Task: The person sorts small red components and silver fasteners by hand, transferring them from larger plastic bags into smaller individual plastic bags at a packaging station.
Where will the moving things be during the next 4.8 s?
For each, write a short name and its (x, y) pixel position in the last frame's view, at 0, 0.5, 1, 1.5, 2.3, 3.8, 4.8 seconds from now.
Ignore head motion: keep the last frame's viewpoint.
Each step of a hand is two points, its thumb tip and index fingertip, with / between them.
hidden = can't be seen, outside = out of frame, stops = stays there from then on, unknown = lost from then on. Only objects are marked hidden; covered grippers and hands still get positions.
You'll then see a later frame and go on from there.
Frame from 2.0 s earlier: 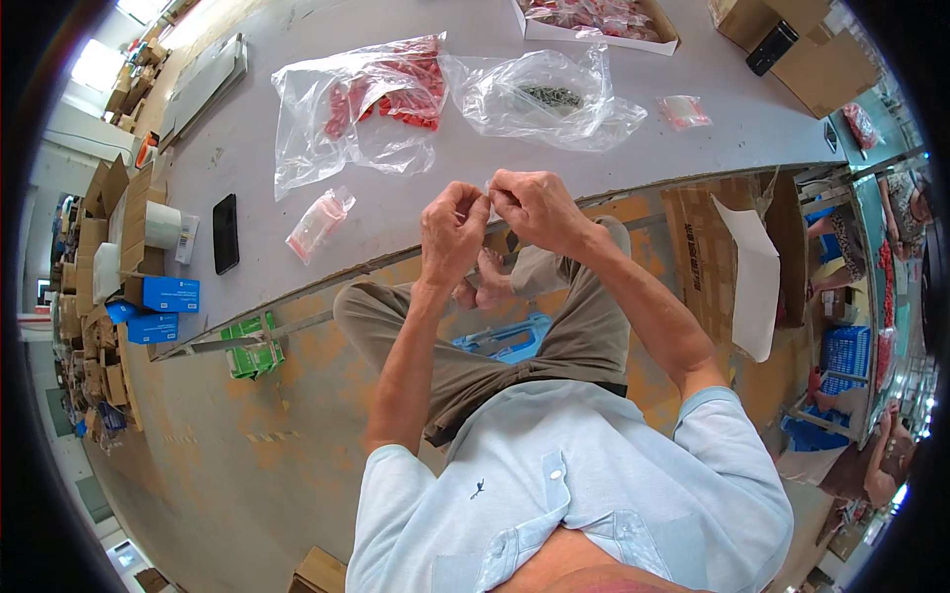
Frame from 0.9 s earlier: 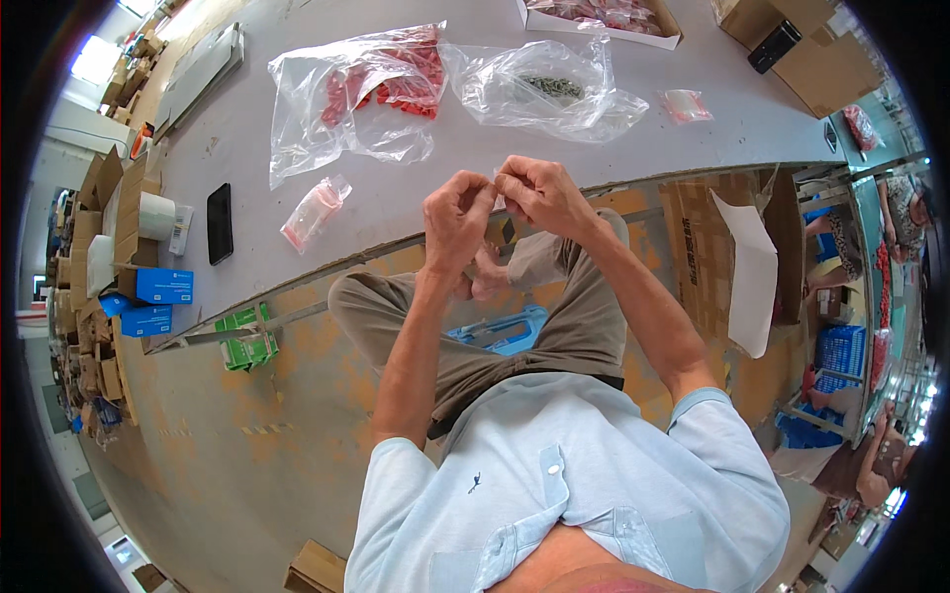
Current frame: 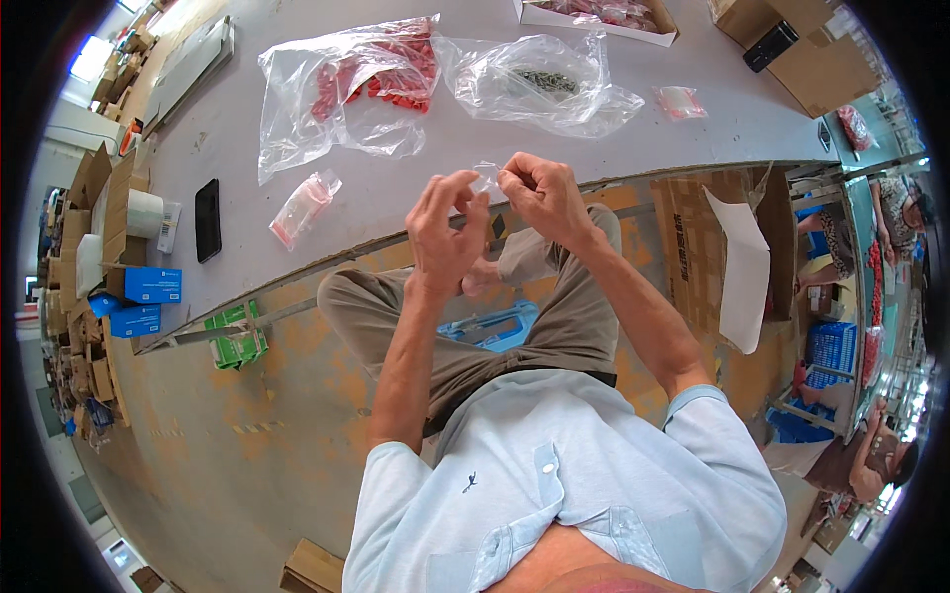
small clear zip bag: (487, 178) (493, 181) (494, 178) (502, 181) (493, 165) (485, 150) (484, 149)
left hand: (471, 187)/(464, 172) (488, 201)/(490, 187) (489, 195)/(483, 186) (478, 192)/(478, 185) (471, 176)/(470, 169) (475, 161)/(474, 154) (480, 160)/(481, 154)
right hand: (503, 174)/(508, 183) (501, 180)/(506, 180) (513, 183)/(513, 186) (521, 172)/(522, 184) (564, 90)/(561, 86) (536, 86)/(531, 84) (486, 132)/(488, 134)

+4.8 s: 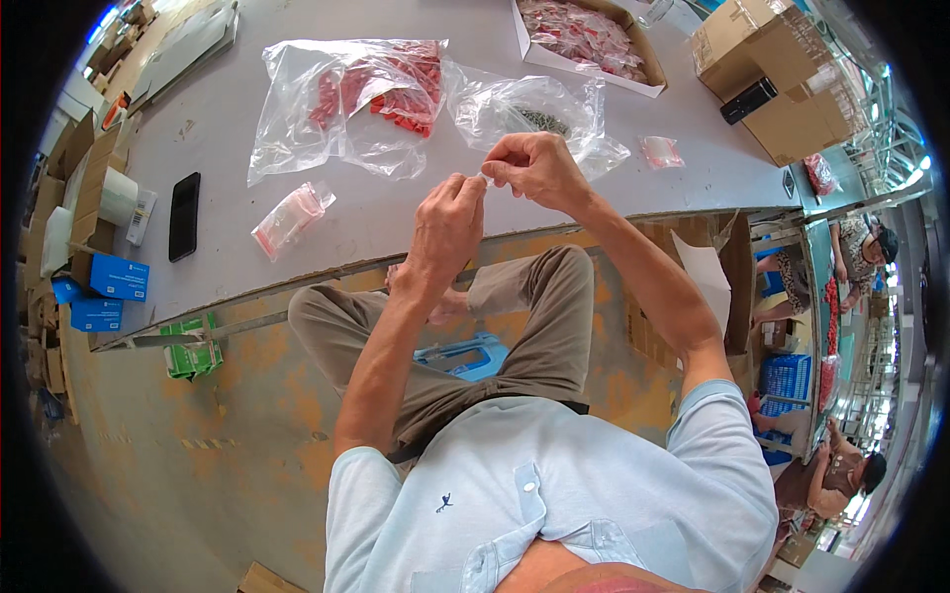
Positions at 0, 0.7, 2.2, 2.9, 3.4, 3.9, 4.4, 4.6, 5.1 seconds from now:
small clear zip bag: (484, 181) (439, 185) (428, 190) (428, 188) (427, 187) (425, 184) (430, 185) (431, 184) (425, 194)
small red component: hidden hidden (412, 171) (428, 198) (429, 196) (430, 193) (436, 193) (437, 196) (430, 207)
small red component: hidden hidden hidden hidden hidden (419, 158) (431, 189) (434, 193) (426, 200)
left hand: (478, 191)/(480, 185) (422, 195)/(421, 187) (416, 194)/(415, 185) (415, 193)/(412, 186) (413, 195)/(411, 188) (417, 196)/(415, 188) (419, 198)/(419, 188) (416, 193)/(415, 186) (411, 187)/(401, 165)
right hand: (488, 165)/(488, 167) (458, 145)/(457, 143) (417, 167)/(409, 163) (420, 152)/(419, 147) (407, 135)/(412, 133) (419, 150)/(419, 154) (429, 166)/(431, 159) (440, 168)/(437, 163) (436, 173)/(437, 180)

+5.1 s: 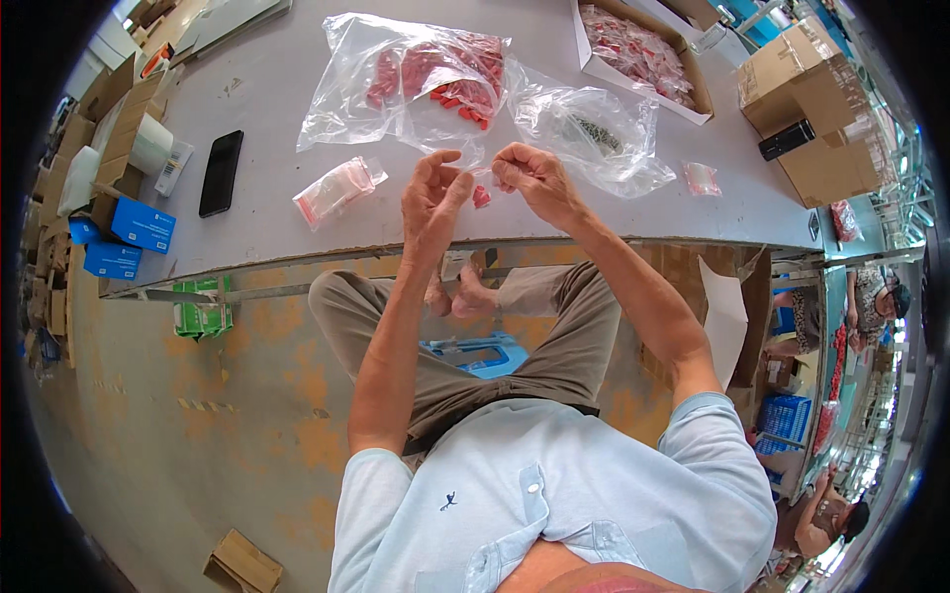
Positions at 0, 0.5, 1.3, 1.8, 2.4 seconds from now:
small red component: (479, 193) (477, 200) (468, 208) stops
left hand: (467, 178)/(460, 155) (471, 182)/(473, 181) (470, 185)/(469, 183) stops
right hand: (493, 168)/(492, 174) (492, 172)/(489, 175) (482, 178)/(483, 181) (492, 180)/(488, 180) (476, 187)/(476, 179)

